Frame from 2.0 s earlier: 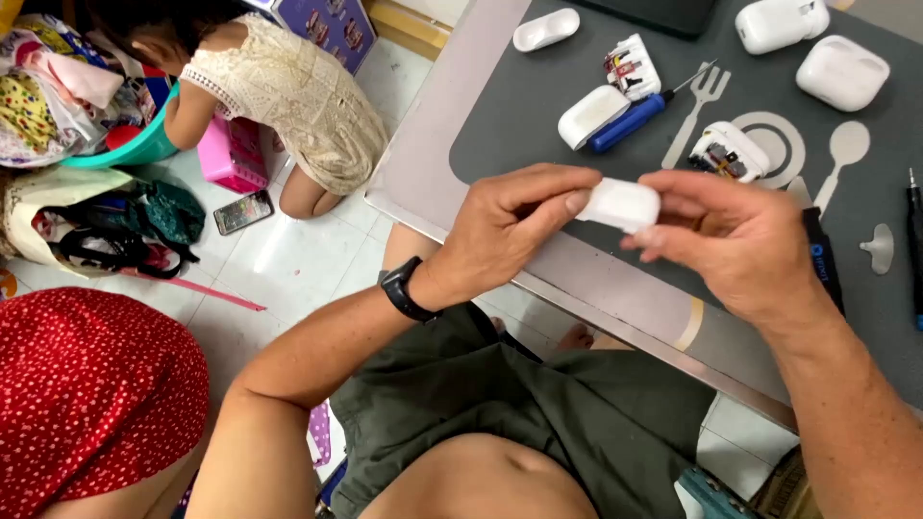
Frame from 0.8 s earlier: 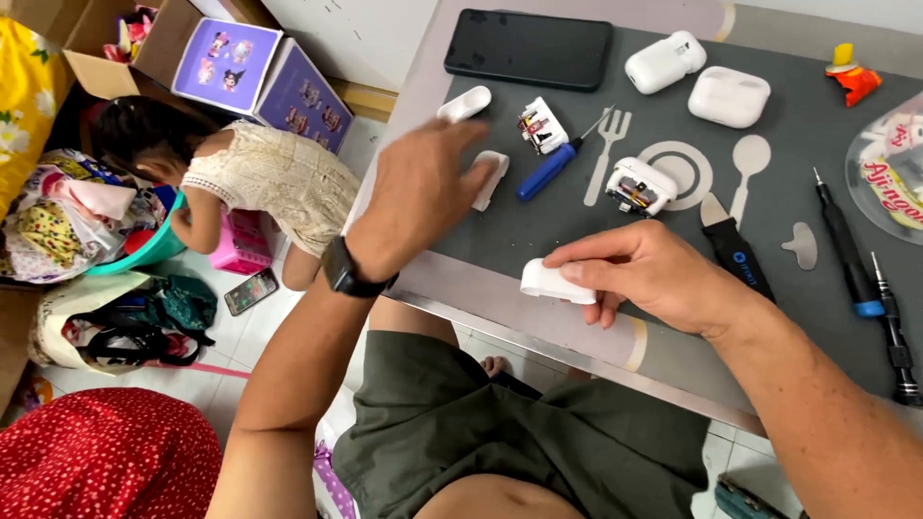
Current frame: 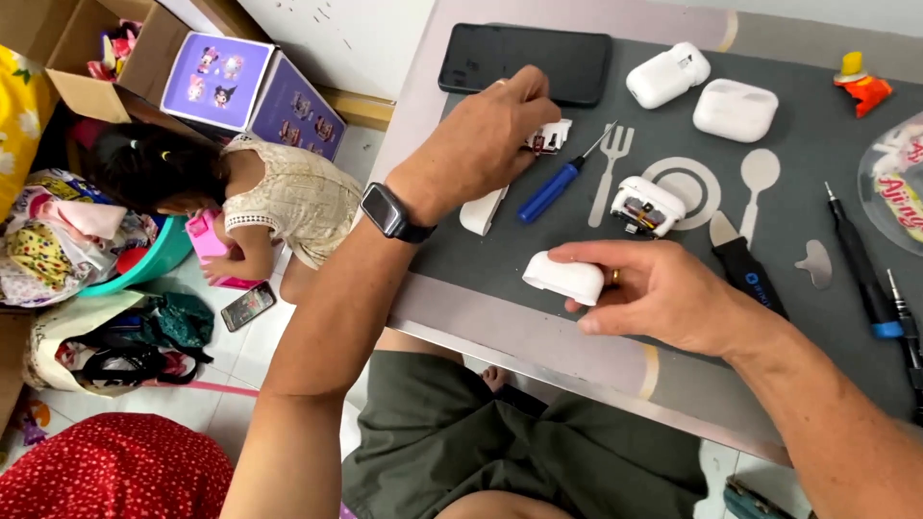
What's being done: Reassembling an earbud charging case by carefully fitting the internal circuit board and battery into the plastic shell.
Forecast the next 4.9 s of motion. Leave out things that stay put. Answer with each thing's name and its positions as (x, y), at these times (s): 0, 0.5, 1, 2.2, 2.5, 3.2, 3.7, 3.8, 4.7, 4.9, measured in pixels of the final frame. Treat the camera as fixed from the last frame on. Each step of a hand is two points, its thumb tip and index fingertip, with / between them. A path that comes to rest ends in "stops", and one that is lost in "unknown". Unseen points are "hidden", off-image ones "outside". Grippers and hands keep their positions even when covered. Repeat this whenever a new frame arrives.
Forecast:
white earbud case outer shell: (562, 277) (588, 258) (625, 221) (644, 216) (641, 219) (658, 222) (665, 222) (667, 220) (639, 217) (637, 217)
white case insert with red circuit board: (548, 136) (544, 143) (592, 140) (647, 172) (648, 177) (666, 198) (663, 210) (668, 208) (647, 191) (644, 193)
left hand: (524, 143)/(549, 124) (514, 146)/(566, 110) (573, 150)/(589, 116) (608, 175)/(632, 142) (616, 178)/(639, 147) (625, 214)/(645, 185) (627, 223)/(647, 205) (630, 222)/(650, 203) (613, 189)/(640, 190) (614, 191)/(636, 194)
right hand: (583, 326)/(551, 258) (593, 281)/(578, 238) (620, 242)/(614, 218) (630, 240)/(631, 219) (626, 241)/(625, 223) (625, 239)/(630, 211) (629, 242)/(641, 191) (630, 243)/(642, 191) (629, 233)/(620, 225) (628, 234)/(616, 228)

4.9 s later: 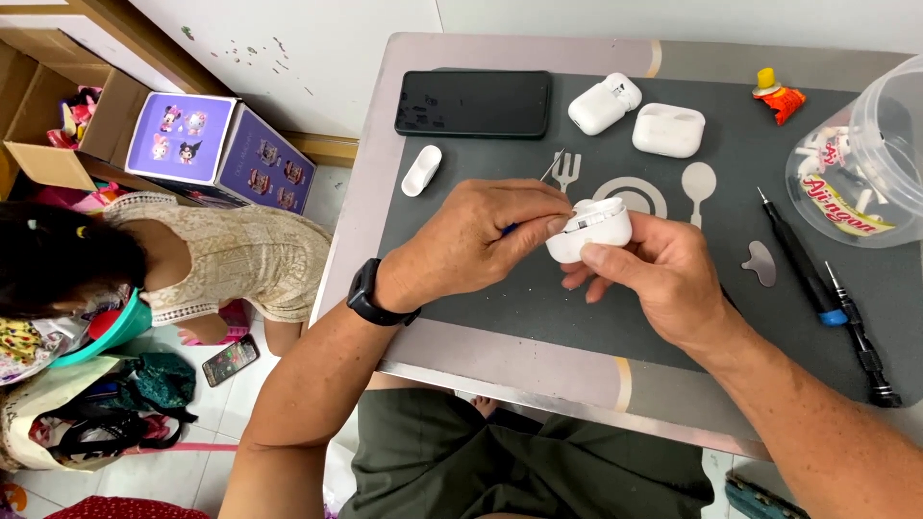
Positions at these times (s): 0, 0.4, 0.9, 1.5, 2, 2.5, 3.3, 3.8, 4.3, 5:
white earbud case outer shell: (591, 235) (591, 235) (591, 237) (590, 254) (594, 237) (601, 233) (635, 190) (630, 200) stops
white case insert with red circuit board: (594, 212) (592, 211) (593, 213) (577, 237) (582, 219) (585, 216) (620, 174) (615, 184) stops
white oval case lid: (421, 170) (421, 170) (421, 170) (421, 170) (421, 170) (436, 154) (609, 151) (587, 167) (600, 176) (586, 168)
left hand: (565, 214)/(585, 215) (565, 217)/(592, 217) (562, 214)/(588, 217) (523, 238)/(522, 208) (462, 326)/(462, 268) (432, 139)/(421, 147) (600, 158)/(637, 109) (600, 180)/(628, 121) (607, 187)/(646, 116) (600, 194)/(598, 174)
right hand: (587, 250)/(576, 245) (594, 245)/(578, 245) (596, 246)/(578, 246) (600, 263)/(578, 256) (602, 258)/(583, 236) (609, 235)/(584, 236) (627, 193)/(624, 181) (619, 201)/(617, 190) (610, 209)/(609, 197) (613, 213)/(616, 190)

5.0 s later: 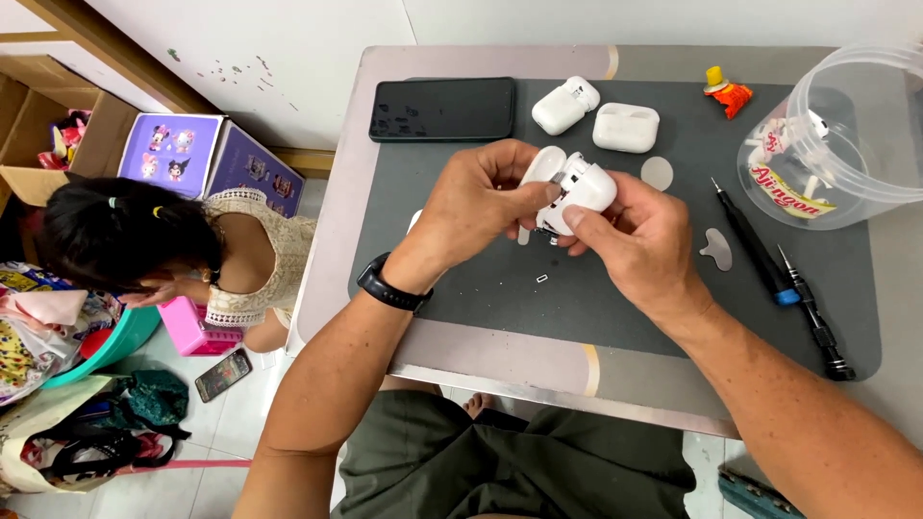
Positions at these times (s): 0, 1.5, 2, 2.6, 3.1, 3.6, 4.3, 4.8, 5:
white earbud case outer shell: (581, 199) (602, 207) (604, 210) (605, 212) (613, 210) stops
white case insert with red circuit board: (568, 179) (590, 188) (593, 187) (591, 188) (600, 184) stops
white oval case lid: (542, 170) (564, 185) (562, 190) (559, 191) (565, 192) (563, 190) stops
left hand: (555, 193)/(553, 175) (584, 212)/(587, 183) (570, 212)/(569, 198) (566, 203)/(570, 199) (569, 218)/(572, 205) (571, 202)/(570, 189) (578, 204)/(579, 189) (564, 200)/(575, 179) (569, 207)/(574, 189)
right hand: (571, 211)/(574, 190) (586, 204)/(588, 187) (588, 208)/(593, 190) (588, 207)/(588, 196) (595, 205)/(593, 193) (600, 197)/(601, 182) stops

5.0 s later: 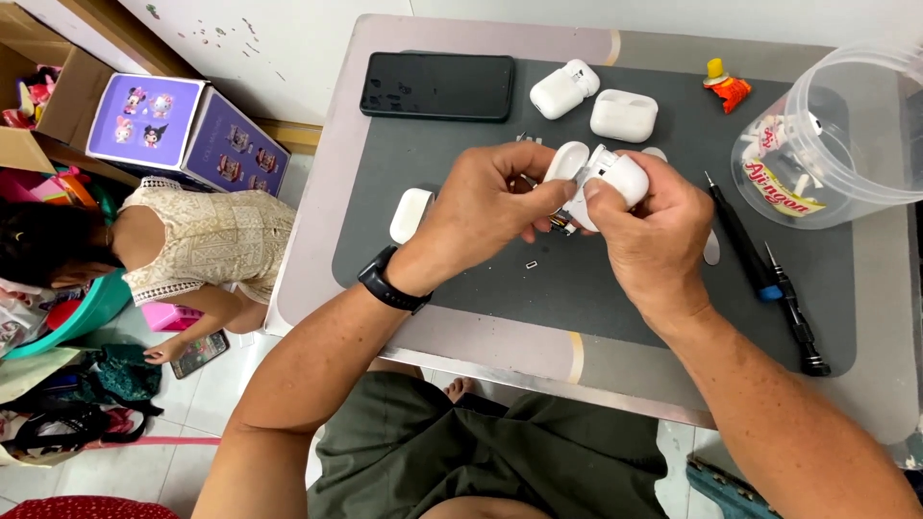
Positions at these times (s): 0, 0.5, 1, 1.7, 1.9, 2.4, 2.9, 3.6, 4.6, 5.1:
white case insert with red circuit board: (593, 166) (589, 169) (589, 171) (587, 174) (592, 169) (591, 174) (597, 166) (586, 187) (602, 162) (600, 164)
white oval case lid: (565, 166) (560, 170) (562, 171) (555, 180) (563, 174) (555, 185) (566, 175) (543, 179) (571, 161) (568, 169)
left hand: (566, 190)/(571, 172) (562, 194)/(560, 181) (567, 192)/(560, 183) (559, 199)/(560, 201) (560, 193)/(553, 194) (557, 210)/(564, 210) (566, 196)/(578, 130) (557, 173)/(578, 162) (564, 194)/(576, 118) (570, 193)/(571, 135)
right hand: (595, 182)/(603, 163) (593, 185)/(602, 168) (594, 184)/(601, 169) (582, 191)/(585, 176) (583, 188)/(585, 173) (580, 195)/(587, 181) (594, 187)/(595, 196) (600, 187)/(585, 187) (604, 181)/(605, 162) (596, 183)/(606, 164)

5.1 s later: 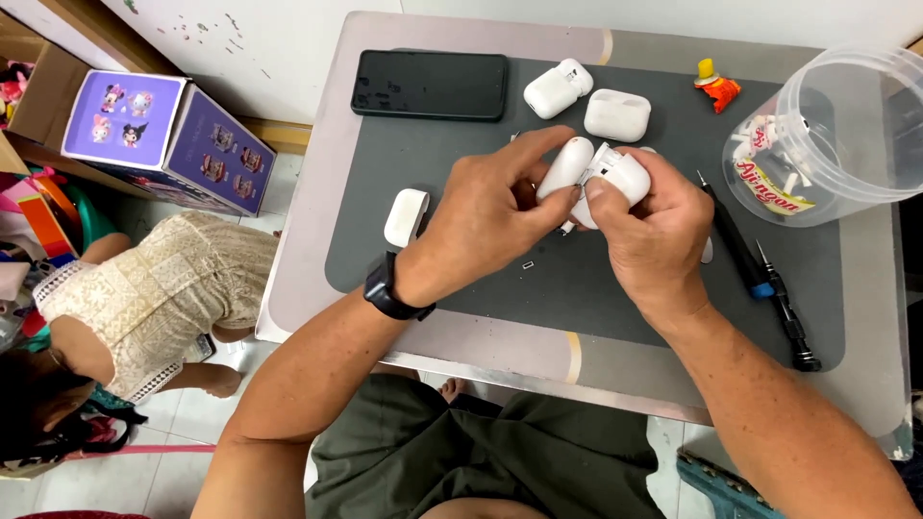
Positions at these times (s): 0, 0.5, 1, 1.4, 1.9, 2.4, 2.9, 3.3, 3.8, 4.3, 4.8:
white earbud case outer shell: (613, 187) (616, 191) (623, 189) (608, 194) (606, 193) (609, 191) (598, 179) (592, 157) (579, 182) (562, 191) (562, 173)
white oval case lid: (565, 169) (567, 168) (566, 171) (564, 166) (576, 166) (580, 170) (569, 157) (556, 148) (573, 159) (558, 158) (550, 151)
left hand: (568, 193)/(568, 134) (573, 191)/(572, 143) (575, 192)/(561, 165) (565, 185)/(592, 180) (566, 184)/(593, 164) (552, 192)/(586, 134) (566, 191)/(571, 122) (566, 183)/(555, 101) (559, 146)/(555, 131) (553, 163)/(568, 128) (560, 209)/(576, 136)
right hand: (592, 183)/(602, 163) (598, 182)/(607, 167) (606, 183)/(609, 171) (596, 187)/(591, 176) (597, 182)/(587, 169) (592, 182)/(595, 162) (587, 186)/(575, 157) (585, 191)/(625, 115) (576, 187)/(568, 174) (587, 177)/(559, 221) (613, 159)/(572, 200)

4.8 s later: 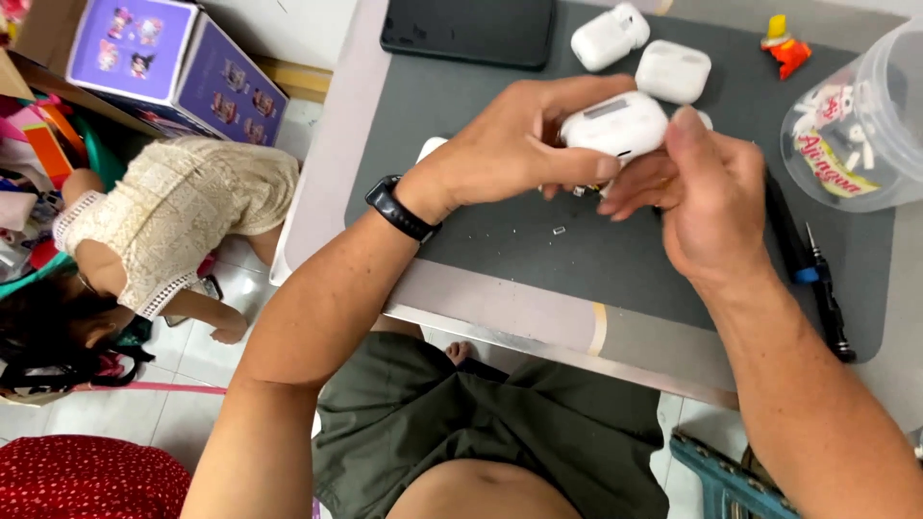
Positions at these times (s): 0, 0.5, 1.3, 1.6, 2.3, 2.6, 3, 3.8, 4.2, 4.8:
white earbud case outer shell: (616, 130) (612, 155) (640, 135) (627, 138) (424, 244) (426, 241) stops
white oval case lid: (606, 104) (610, 132) (640, 114) (626, 113) hidden hidden hidden hidden hidden hidden
blue-handled pick tool: hidden hidden hidden hidden (506, 138) (607, 110) (592, 147) (528, 248) (520, 267) (515, 283)
left hand: (613, 168)/(636, 89) (592, 180)/(643, 122) (616, 162)/(638, 102) (618, 170)/(632, 96) (424, 250)/(418, 237) (431, 266)/(413, 248) (431, 261)/(427, 235) (426, 253)/(425, 226) (431, 259)/(431, 227) (431, 261)/(427, 228)
right hand: (679, 116)/(620, 162) (666, 154)/(641, 107) (663, 139)/(679, 98) (648, 148)/(666, 102) (553, 126)/(539, 119) (574, 138)/(595, 113) (542, 167)/(558, 153) (463, 248)/(475, 245) (454, 252)/(463, 248) (468, 247)/(472, 252)

